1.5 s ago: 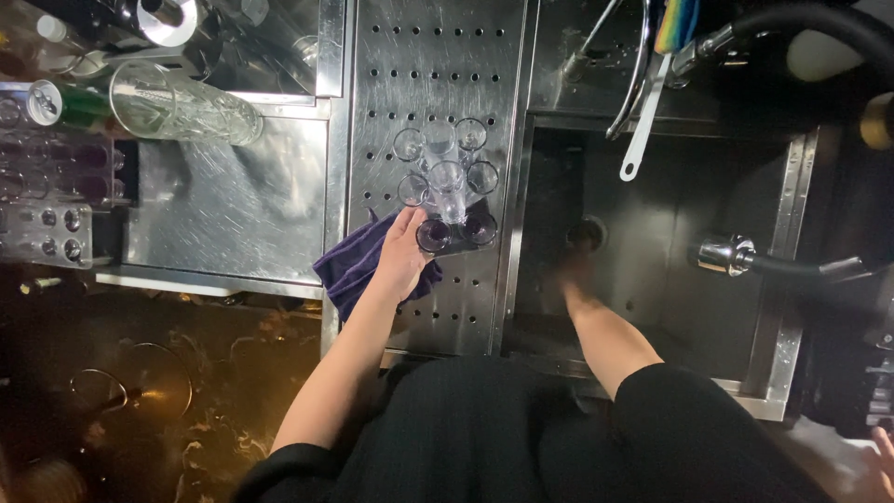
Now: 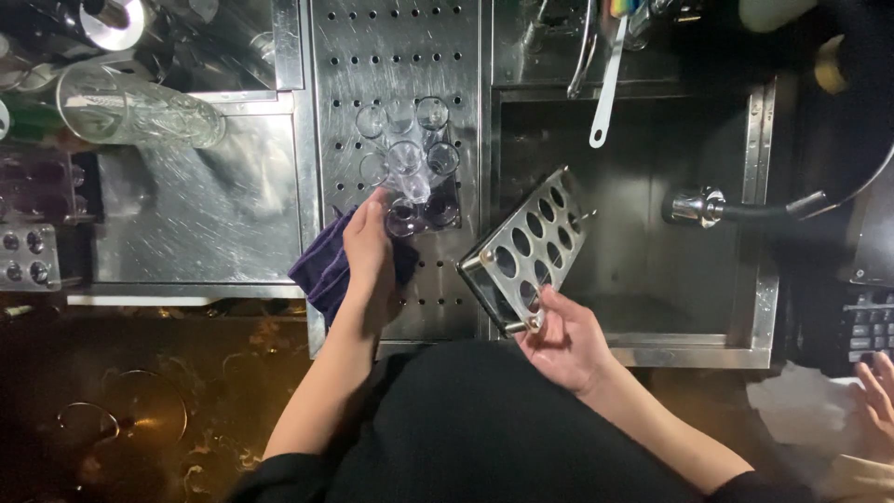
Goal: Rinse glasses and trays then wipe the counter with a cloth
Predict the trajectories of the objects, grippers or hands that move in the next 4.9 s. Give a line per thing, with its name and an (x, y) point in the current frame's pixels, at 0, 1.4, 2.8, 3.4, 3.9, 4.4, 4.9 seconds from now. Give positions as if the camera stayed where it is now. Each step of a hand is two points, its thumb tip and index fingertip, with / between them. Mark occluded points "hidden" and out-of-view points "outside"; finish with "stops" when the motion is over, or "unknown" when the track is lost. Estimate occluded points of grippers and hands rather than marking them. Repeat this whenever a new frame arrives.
long twelve-hole shot glass rack: (528, 251) (553, 272) (292, 60) (402, 44) (397, 35) stops
six-hole shot glass rack: (415, 189) (412, 182) (412, 182) (412, 182) (419, 180) (502, 239) (574, 245)
bunch of clear shot glasses: (407, 154) (401, 159) (401, 159) (401, 159) (407, 157) (492, 214) (591, 210)
left hand: (383, 198)/(386, 185) (498, 245)/(483, 211) (234, 152)/(195, 87) (282, 13)/(278, 32) (394, 199)/(403, 201) (467, 241)/(464, 251) (529, 204)/(532, 196)
right hand: (543, 295)/(538, 297) (564, 246)/(553, 237) (577, 216)/(577, 198) (558, 236)/(552, 226) (482, 213)/(473, 185) (524, 234)/(526, 230) (595, 242)/(585, 240)

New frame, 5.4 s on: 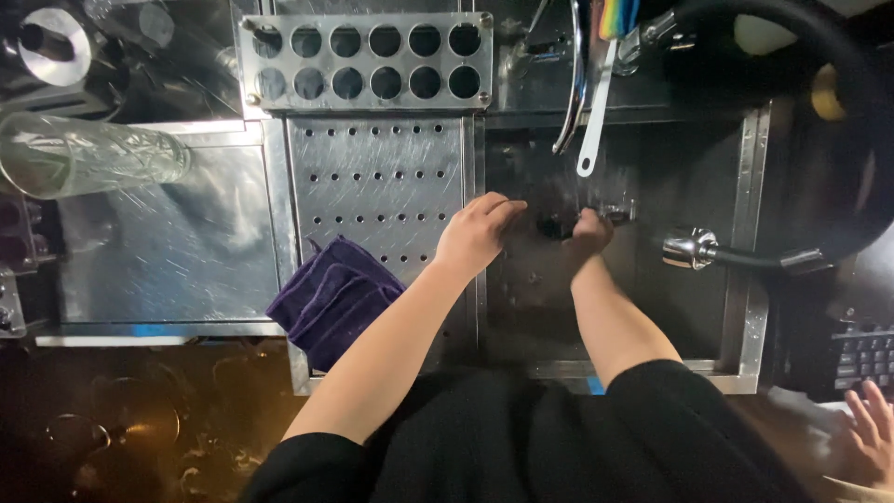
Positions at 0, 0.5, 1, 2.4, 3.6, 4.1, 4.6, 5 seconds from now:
six-hole shot glass rack: (570, 224) (565, 211) (580, 218) (606, 265) (553, 248) (564, 244) (577, 203) (553, 201)
flexible black faucet with chrome spray head: (689, 249) (689, 249) (689, 249) (689, 249) (633, 255) stops
left hand: (511, 218)/(516, 212) (513, 215)/(519, 208) (511, 215)/(517, 210) (509, 225)/(519, 215) (526, 224)/(531, 228) (534, 223)/(545, 221) (545, 210)/(547, 214) (516, 225)/(521, 225)
right hand: (584, 218)/(586, 216) (581, 195)/(582, 197) (592, 209)/(588, 212) (590, 269)/(597, 261) (710, 174)/(728, 137) (699, 46)/(707, 42) (676, 78)/(692, 63) (661, 161)/(683, 125)

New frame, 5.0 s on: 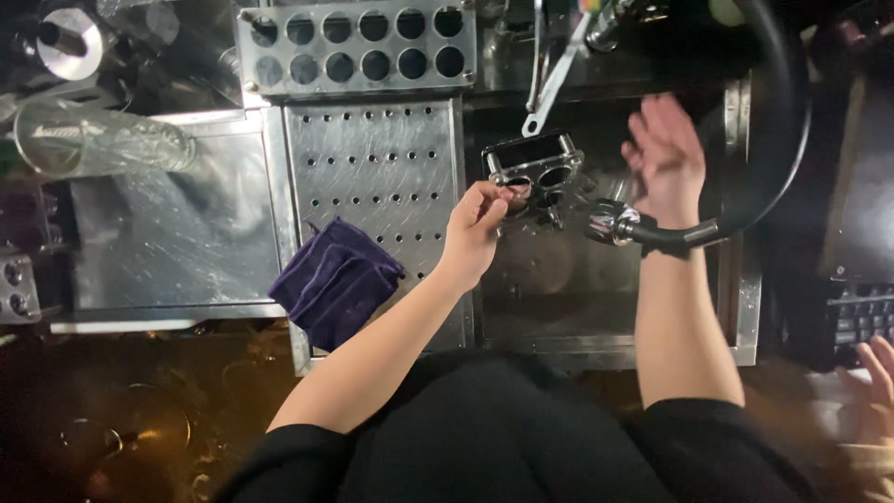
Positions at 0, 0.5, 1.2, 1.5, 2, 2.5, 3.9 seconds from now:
six-hole shot glass rack: (535, 170) (407, 180) (332, 105) (338, 116) stops
six-hole shot glass rack: hidden (9, 231) (9, 231) (9, 231) (9, 231) (9, 231) outside
left hand: (504, 201)/(509, 200) (370, 192)/(373, 194) (313, 139)/(314, 135) (310, 199)/(302, 193) (252, 302)/(247, 293) (109, 311)/(115, 301) (21, 244)/(47, 240)
right hand: (644, 135)/(664, 100) (525, 278)/(533, 252) (489, 242)/(485, 218) (494, 240)/(491, 224) (390, 304)/(377, 281) (297, 322)/(283, 295) (283, 317)/(287, 289)

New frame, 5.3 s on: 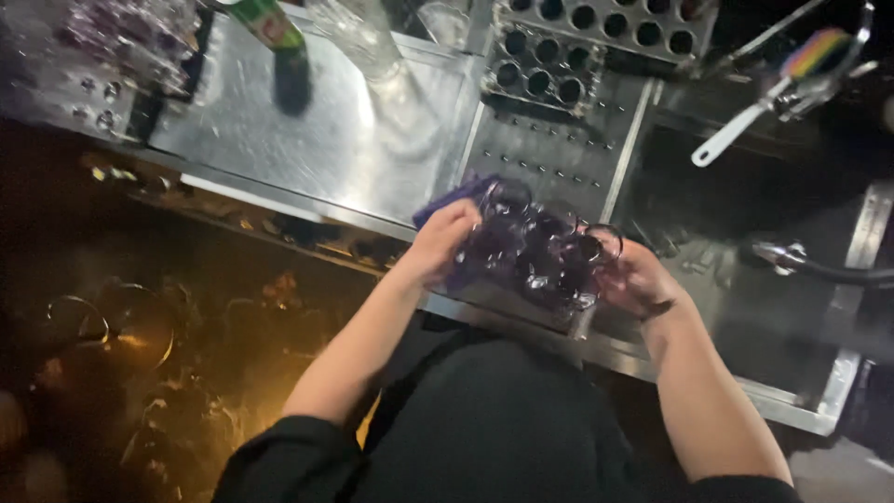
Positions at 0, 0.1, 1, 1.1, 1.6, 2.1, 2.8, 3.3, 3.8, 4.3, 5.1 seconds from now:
six-hole shot glass rack: (531, 258) (570, 263) (688, 257) (675, 261) (668, 288) (657, 288) (657, 289) (662, 277) (699, 247) (706, 253) (735, 253)
bunch of purple-stained shot glasses: (542, 245) (585, 250) (682, 266) (659, 270) (659, 317) (653, 314) (653, 317) (658, 310) (688, 312) stops
left hand: (478, 218)/(477, 227) (516, 214)/(518, 221) (643, 221)/(642, 216) (633, 220)/(634, 217) (634, 217)/(638, 217) (636, 216)/(639, 219) (642, 218)/(646, 219) (644, 220)/(645, 220) (668, 250)/(675, 234) (669, 265)/(657, 242) (710, 245)/(684, 210)
right hand: (592, 250)/(571, 244) (624, 287)/(609, 269) (726, 293)/(694, 251) (701, 294)/(679, 255) (694, 313)/(673, 289) (688, 305)/(671, 285) (687, 306)/(672, 286) (695, 298)/(678, 277) (706, 275)/(704, 249) (730, 242)/(743, 225) (864, 95)/outside

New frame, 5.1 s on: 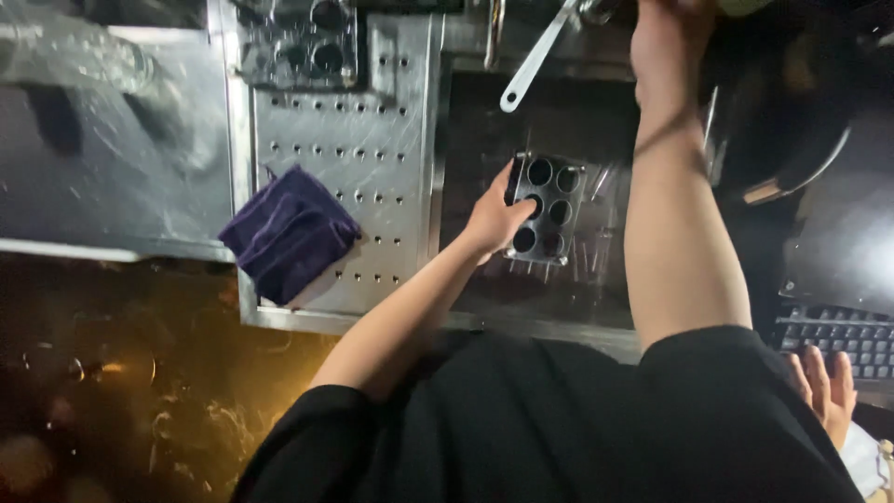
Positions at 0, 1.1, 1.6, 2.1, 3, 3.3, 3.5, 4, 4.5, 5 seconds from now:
six-hole shot glass rack: (543, 208) (554, 195) (564, 204) (552, 178) (534, 183) (531, 182) (512, 195) (422, 142) (389, 63) (382, 58)
left hand: (529, 200)/(513, 160) (536, 181)/(521, 150) (547, 188)/(533, 162) (543, 175)/(520, 156) (521, 197)/(510, 172) (506, 206)/(494, 183) (488, 215)/(474, 192) (393, 127)/(371, 103) (349, 131)/(338, 116) (355, 121)/(333, 95)
right hand: outside (646, 13)/outside (622, 44)/outside (627, 195)/(616, 193) (642, 34)/(656, 32) (624, 21)/outside (644, 3)/(666, 16) (450, 192)/(465, 156) (427, 102)/(433, 72) (431, 87)/(430, 47)

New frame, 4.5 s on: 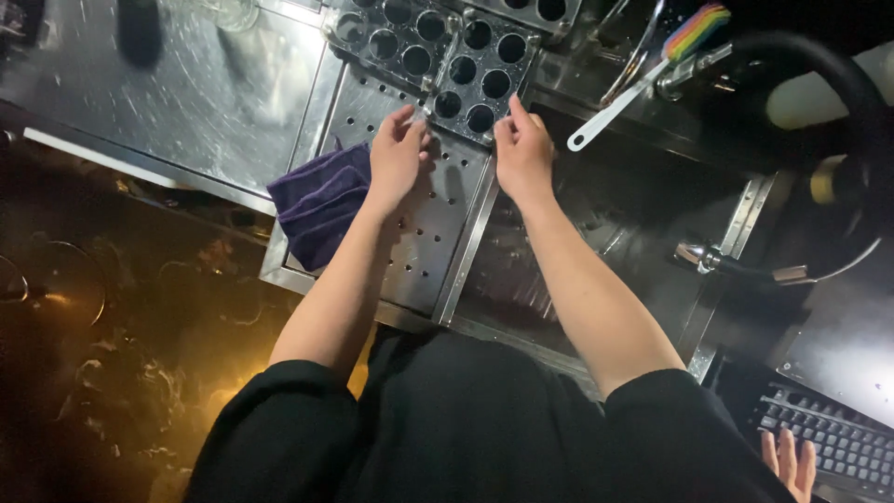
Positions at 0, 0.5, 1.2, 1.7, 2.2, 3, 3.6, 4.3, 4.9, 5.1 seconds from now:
left hand: (424, 127)/(415, 111) (434, 120)/(417, 91) (436, 136)/(433, 88) (306, 172)/(308, 154) (83, 141)/(91, 128) outside/(8, 26) outside/(4, 11) (10, 17)/(26, 17) outside outside
right hand: (497, 123)/(509, 99) (513, 110)/(524, 76) (481, 53)/(502, 9) (348, 200)/(339, 144) (226, 201)/(215, 146) (214, 183)/(223, 142) (220, 183)/(233, 150) (229, 184)/(241, 151) (218, 180)/(229, 148) (217, 183)/(229, 151)

